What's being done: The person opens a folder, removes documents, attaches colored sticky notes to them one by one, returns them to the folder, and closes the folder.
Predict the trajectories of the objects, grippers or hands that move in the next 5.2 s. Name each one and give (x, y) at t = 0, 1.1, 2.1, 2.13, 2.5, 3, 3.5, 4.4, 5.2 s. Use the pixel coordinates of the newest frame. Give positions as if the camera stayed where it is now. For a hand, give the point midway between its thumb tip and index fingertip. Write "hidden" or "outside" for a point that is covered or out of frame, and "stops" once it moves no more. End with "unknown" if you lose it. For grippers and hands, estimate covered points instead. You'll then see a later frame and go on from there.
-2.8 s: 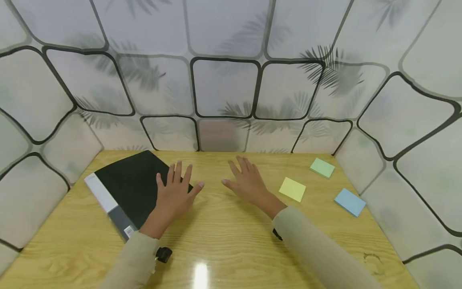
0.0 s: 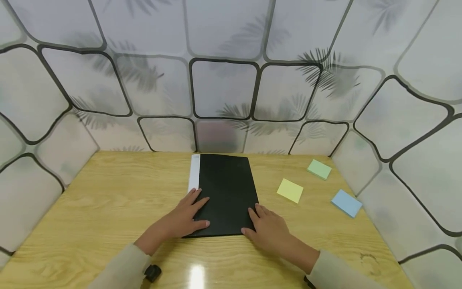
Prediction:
black folder: (223, 194) (224, 187) (181, 186) (180, 186) (165, 181) (160, 194) (162, 195) (155, 182) (155, 182)
left hand: (209, 210) (220, 221) (176, 212) (174, 212) (150, 207) (123, 221) (134, 224) (191, 188) (192, 189)
right hand: (246, 220) (265, 192) (250, 212) stops

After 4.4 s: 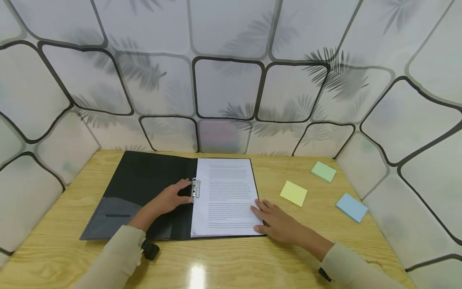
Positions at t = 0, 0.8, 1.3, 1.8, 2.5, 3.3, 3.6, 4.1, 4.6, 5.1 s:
black folder: (160, 185) (160, 185) (160, 185) (160, 185) (160, 185) (160, 185) (160, 185) (157, 193) (155, 192) (135, 190)
left hand: (192, 189) (194, 190) (193, 190) (196, 182) (195, 171) (169, 190) (145, 228) (150, 222) (155, 216) (111, 217)

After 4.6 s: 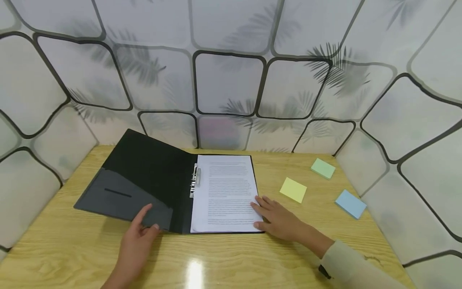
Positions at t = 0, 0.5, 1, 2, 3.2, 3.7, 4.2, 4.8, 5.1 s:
black folder: (155, 188) (134, 186) (94, 183) (82, 175) stops
stack of printed white pages: (224, 193) (224, 193) (224, 193) (224, 193) (225, 194) (225, 200) (226, 207) (227, 206) (227, 210)
left hand: (155, 212) (110, 213) (61, 202) (60, 195) (197, 212) (198, 222) (200, 232) (213, 240) (212, 236)

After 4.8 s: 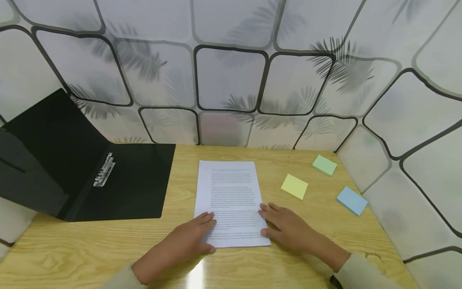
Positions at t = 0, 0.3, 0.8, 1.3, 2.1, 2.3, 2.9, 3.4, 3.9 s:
yellow sticky note pad: (295, 186) (295, 186) (295, 186) (293, 186) (292, 186) (284, 185) (242, 193) (234, 194) (233, 198)
left hand: (215, 236) (214, 232) (209, 228) (207, 226) (207, 225) (207, 220) (224, 193) stops
right hand: (261, 218) (277, 197) (297, 188) (298, 188) (297, 186) (289, 186) (248, 194) (239, 197) (238, 198)

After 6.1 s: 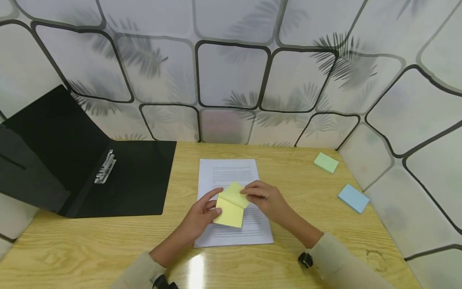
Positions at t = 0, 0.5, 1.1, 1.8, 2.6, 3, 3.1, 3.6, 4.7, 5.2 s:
yellow sticky note pad: (229, 213) (225, 214) (178, 224) (152, 234) (146, 228) stops
single yellow sticky note: (235, 194) (238, 189) (250, 179) (252, 182) (238, 193) (227, 209) (227, 214) (224, 223) (216, 218) (216, 218)
left hand: (223, 199) (218, 201) (171, 212) (142, 224) (203, 200) (219, 201) (218, 201) (214, 204) stops
right hand: (243, 196) (247, 188) (258, 180) (260, 182) (246, 196) (239, 214) (238, 222) (230, 210) (225, 206) (219, 203)

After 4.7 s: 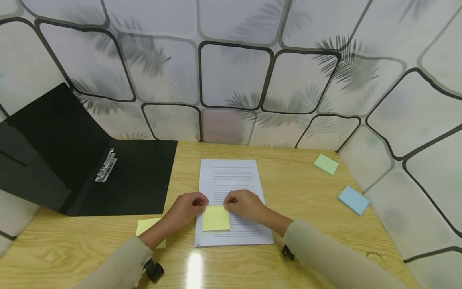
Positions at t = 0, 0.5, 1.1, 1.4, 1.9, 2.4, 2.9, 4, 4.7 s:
blue sticky note pad: (354, 200) (354, 200) (354, 200) (354, 200) (354, 200) (354, 200) (354, 200) (350, 198) (328, 193)
right hand: (225, 206) (220, 203) (226, 204) (229, 204) (229, 205) (229, 204) (281, 181) (347, 194) (324, 187)

